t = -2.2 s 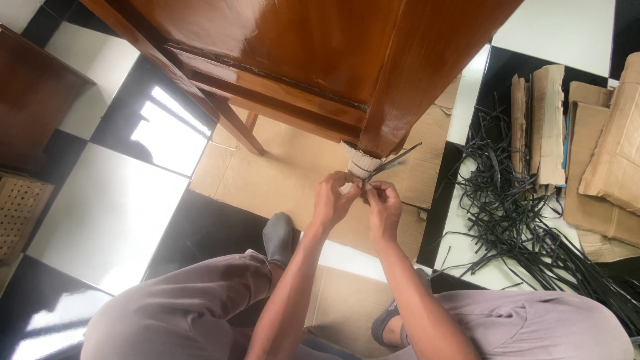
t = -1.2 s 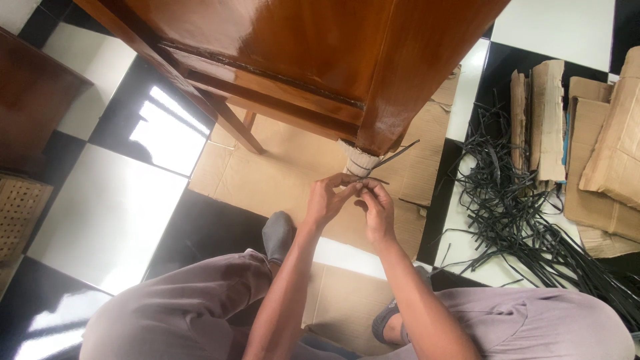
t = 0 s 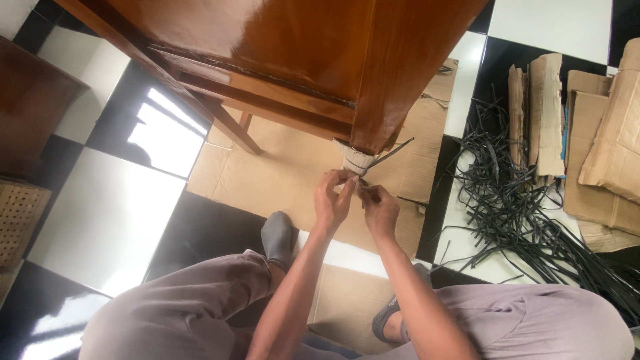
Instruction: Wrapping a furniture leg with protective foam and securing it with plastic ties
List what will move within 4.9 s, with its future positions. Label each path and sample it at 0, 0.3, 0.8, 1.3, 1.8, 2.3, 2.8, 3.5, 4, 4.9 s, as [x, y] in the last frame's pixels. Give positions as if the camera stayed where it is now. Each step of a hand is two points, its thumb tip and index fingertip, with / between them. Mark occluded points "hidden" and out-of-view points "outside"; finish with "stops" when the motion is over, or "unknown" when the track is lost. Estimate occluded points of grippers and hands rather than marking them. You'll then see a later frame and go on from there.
long black plastic strap: hidden hidden hidden hidden [460, 255] [465, 255] [437, 228] [434, 226] [443, 227] [427, 233]
small metal cutter blade: hidden hidden hidden hidden [413, 241] [439, 248] [439, 247] [440, 245] hidden hidden
left hand: [357, 179]/[356, 178] [354, 177]/[353, 175] [356, 177]/[354, 177] [365, 183]/[360, 182] [401, 233]/[402, 226] [388, 237]/[392, 234] [379, 219]/[382, 222] [376, 234]/[377, 228] [385, 221]/[385, 224] [378, 231]/[381, 230]
right hand: [357, 189]/[360, 194] [352, 191]/[355, 198] [351, 195]/[354, 204] [370, 208]/[368, 206] [413, 241]/[416, 235] [417, 241]/[419, 234] [377, 234]/[378, 232] [429, 251]/[436, 252] [402, 224]/[400, 224] [389, 207]/[390, 204]

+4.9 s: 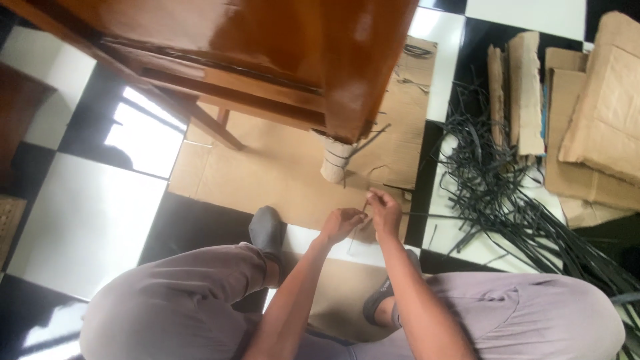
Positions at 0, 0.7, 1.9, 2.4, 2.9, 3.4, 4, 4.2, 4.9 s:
short black plastic tie: [366, 205] [340, 162] [329, 161] [338, 184] [340, 192] [338, 192] [335, 192] [333, 192] [338, 188]
left hand: [359, 218]/[363, 217] [324, 159]/[330, 160] [315, 167]/[315, 164] [331, 186]/[330, 190] [342, 190]/[340, 192] [343, 196]/[341, 198] [343, 200]/[341, 195] [341, 200]/[339, 198] [334, 185]/[333, 184]
right hand: [369, 194]/[370, 191] [355, 157]/[360, 159] [354, 167]/[354, 173] [351, 192]/[351, 191] [342, 208]/[342, 210] [344, 204]/[343, 200] [339, 194]/[339, 191] [334, 197]/[330, 195] [343, 194]/[341, 197]

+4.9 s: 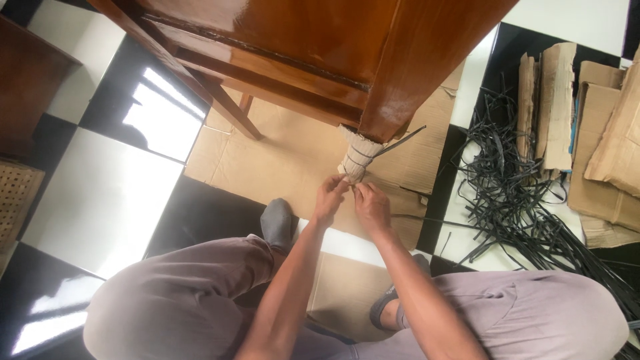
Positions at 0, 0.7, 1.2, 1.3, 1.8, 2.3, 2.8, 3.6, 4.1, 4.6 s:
left hand: [348, 179]/[347, 178] [346, 178]/[352, 179] [348, 189]/[347, 185] [345, 185]/[344, 184] [340, 173]/[338, 178] [344, 185]/[344, 184] [356, 192]/[357, 192] [353, 194]/[353, 190] [337, 171]/[348, 175] [354, 179]/[354, 180]
right hand: [357, 188]/[355, 192] [357, 186]/[355, 187] [361, 188]/[356, 181] [368, 185]/[365, 182] [378, 181]/[378, 184] [374, 189]/[373, 191] [354, 202]/[354, 202] [355, 183]/[353, 179] [357, 184]/[354, 182] [359, 183]/[359, 179]

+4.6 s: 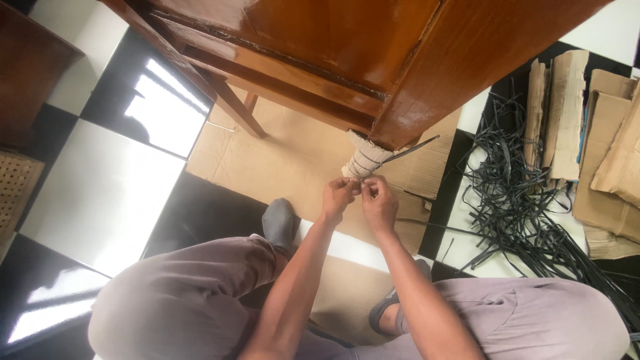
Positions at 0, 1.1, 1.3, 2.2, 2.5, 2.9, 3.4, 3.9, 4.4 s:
small metal cutter blade: hidden hidden hidden hidden hidden hidden [397, 179] [419, 204] [438, 236]
left hand: [357, 182]/[358, 183] [356, 189]/[357, 182] [356, 191]/[356, 180] [351, 188]/[352, 185] [351, 185]/[350, 182] [352, 186]/[351, 184] [355, 193]/[354, 190] [367, 210]/[368, 208] [374, 227]/[376, 225]
right hand: [363, 187]/[363, 182] [362, 189]/[357, 184] [361, 191]/[356, 187] [363, 187]/[364, 183] [363, 179]/[369, 177] [365, 178]/[370, 175] [388, 169]/[384, 170] [416, 200]/[411, 202] [435, 233]/[435, 231]

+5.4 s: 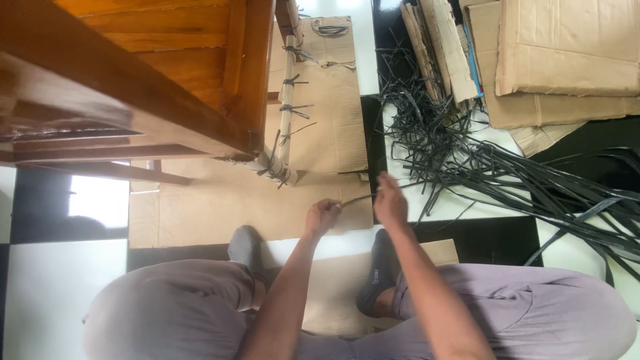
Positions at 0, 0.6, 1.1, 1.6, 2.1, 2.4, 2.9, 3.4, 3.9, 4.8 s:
short black plastic tie: hidden [323, 200] [300, 205] [271, 183] [288, 184] [287, 189] [286, 195] [297, 197] [302, 188] [302, 183]
small metal cutter blade: hidden [334, 208] [339, 211] [344, 169] [303, 175] [305, 177] hidden hidden hidden hidden
left hand: [338, 207]/[340, 205] [321, 196]/[323, 198] [293, 201]/[295, 205] [272, 173]/[271, 175] [274, 192]/[283, 168] [284, 187]/[283, 175] [284, 200]/[283, 201] [297, 196]/[297, 195] [304, 194]/[307, 193] [305, 197]/[305, 193]
right hand: [382, 192]/[379, 179] [333, 209]/[334, 205] [335, 212]/[336, 214] [349, 174]/[345, 178] [300, 175]/[295, 175] [302, 178]/[300, 175] [313, 192]/[314, 194] [310, 205]/[307, 201] [317, 210]/[305, 204] [307, 188]/[302, 183]

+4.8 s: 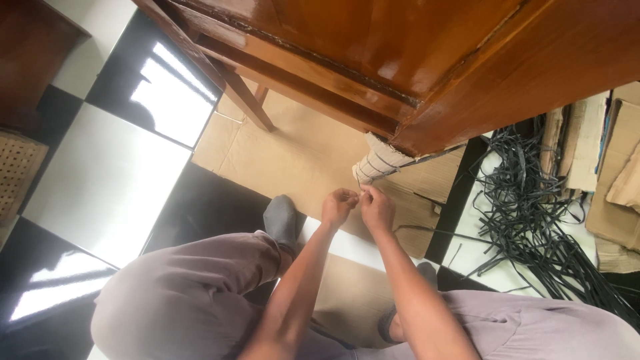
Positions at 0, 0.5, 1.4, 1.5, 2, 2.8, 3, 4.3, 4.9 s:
left hand: [356, 201]/[356, 196] [357, 194]/[356, 196] [363, 195]/[366, 187] [361, 200]/[364, 190] [356, 197]/[357, 194] [341, 183]/[340, 185] [338, 181]/[339, 183] [362, 204]/[362, 202] [357, 202]/[359, 198]
right hand: [364, 194]/[361, 187] [365, 197]/[363, 197] [364, 197]/[361, 200] [366, 197]/[363, 200] [374, 199]/[372, 198] [383, 188]/[382, 186] [388, 188]/[379, 189] [362, 192]/[366, 193] [368, 194]/[365, 188]

